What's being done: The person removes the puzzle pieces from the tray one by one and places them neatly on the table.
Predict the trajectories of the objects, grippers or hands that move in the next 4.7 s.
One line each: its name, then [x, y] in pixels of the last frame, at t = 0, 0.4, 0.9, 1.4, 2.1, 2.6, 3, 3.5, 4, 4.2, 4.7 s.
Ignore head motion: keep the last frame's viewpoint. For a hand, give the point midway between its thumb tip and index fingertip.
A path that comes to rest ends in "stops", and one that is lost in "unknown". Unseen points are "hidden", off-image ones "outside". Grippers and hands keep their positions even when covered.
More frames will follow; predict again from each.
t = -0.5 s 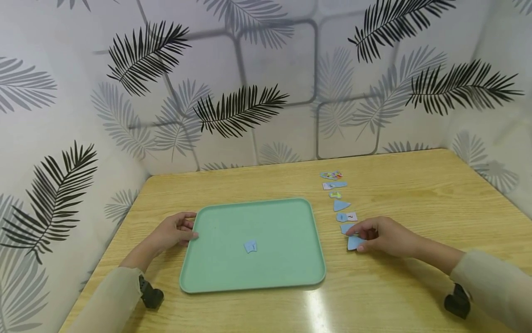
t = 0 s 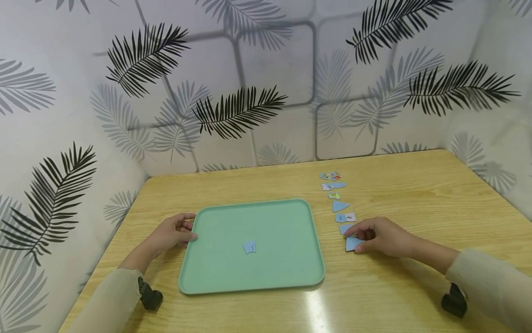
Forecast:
right hand: [344, 237] [344, 238] [344, 238] [344, 238] [344, 232] [322, 223] [294, 230] [269, 238] [256, 239] [254, 239] [251, 242]

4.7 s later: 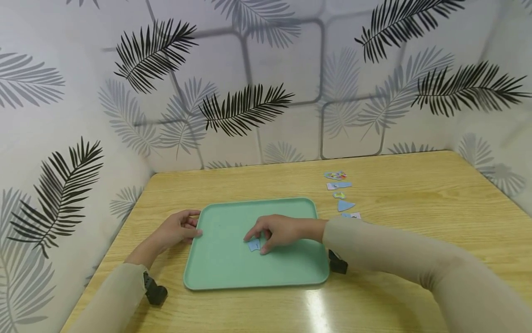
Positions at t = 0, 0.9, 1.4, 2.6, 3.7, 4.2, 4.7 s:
small blue puzzle piece with dark marking: [254, 245] [254, 246] [255, 244] [301, 229] [350, 247] [362, 257] [364, 263]
right hand: [256, 240] [256, 241] [257, 241] [297, 225] [342, 241] [353, 248] [354, 255]

